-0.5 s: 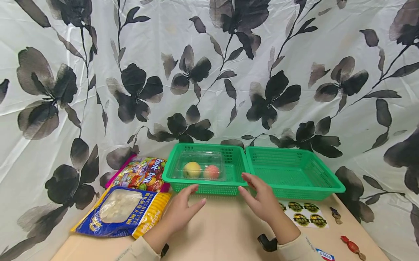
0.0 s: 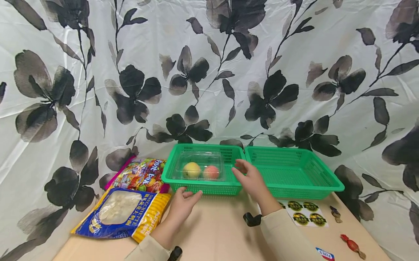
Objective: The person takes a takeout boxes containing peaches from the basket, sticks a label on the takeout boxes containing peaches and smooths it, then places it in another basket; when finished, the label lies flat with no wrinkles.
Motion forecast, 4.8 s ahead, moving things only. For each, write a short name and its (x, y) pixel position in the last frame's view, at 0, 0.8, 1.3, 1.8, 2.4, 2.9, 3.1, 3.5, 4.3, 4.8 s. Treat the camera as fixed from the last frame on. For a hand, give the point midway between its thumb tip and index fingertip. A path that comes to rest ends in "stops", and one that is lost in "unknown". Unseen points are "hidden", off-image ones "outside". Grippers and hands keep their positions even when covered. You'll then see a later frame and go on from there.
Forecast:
clear takeout box with two peaches: (200, 165) (200, 165) (200, 165) (200, 165) (203, 160) (210, 154) (214, 155) (219, 166) (223, 209) (225, 216)
left hand: (191, 190) (183, 184) stops
right hand: (232, 165) (219, 162) (218, 167) (218, 168) (222, 164) (233, 158) (238, 159) (248, 168) (255, 207) (254, 217)

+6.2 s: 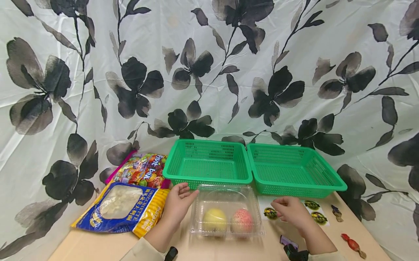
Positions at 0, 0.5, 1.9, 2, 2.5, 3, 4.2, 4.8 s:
round black and gold label sticker: (279, 204) (279, 204) (282, 203) (283, 203) (273, 196) (247, 196) (228, 198) (227, 200)
left hand: (191, 188) (194, 203) (198, 211) (198, 211) (197, 208) (210, 199) (217, 204) (214, 205)
right hand: (272, 204) (287, 205) (290, 209) (291, 209) (280, 201) (253, 200) (237, 202) (237, 204)

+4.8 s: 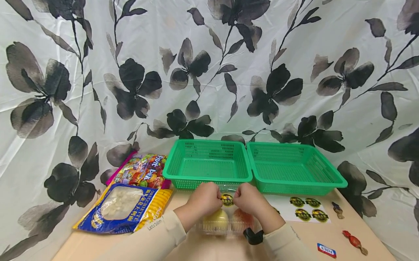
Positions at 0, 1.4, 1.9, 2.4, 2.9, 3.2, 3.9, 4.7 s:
clear takeout box with two peaches: (227, 210) (227, 210) (227, 210) (227, 210) (227, 210) (227, 209) (228, 211) (253, 179)
round black and gold label sticker: (227, 199) (226, 201) (227, 199) (227, 199) (227, 199) (227, 199) (228, 202) (252, 169)
left hand: (214, 204) (213, 211) (218, 214) (210, 207) (196, 204) (196, 210) (196, 215) (217, 178)
right hand: (237, 203) (233, 206) (237, 205) (256, 198) (307, 186) stops

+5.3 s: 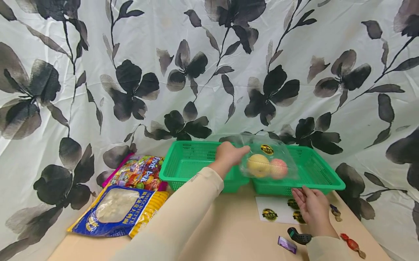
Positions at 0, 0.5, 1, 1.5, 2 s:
clear takeout box with two peaches: (267, 159) (277, 162) (279, 162) (280, 164) (283, 165)
round black and gold label sticker: (267, 149) (277, 154) (281, 156) (281, 159) (283, 159)
left hand: (243, 153) (257, 155) (264, 162) (264, 166) (262, 161)

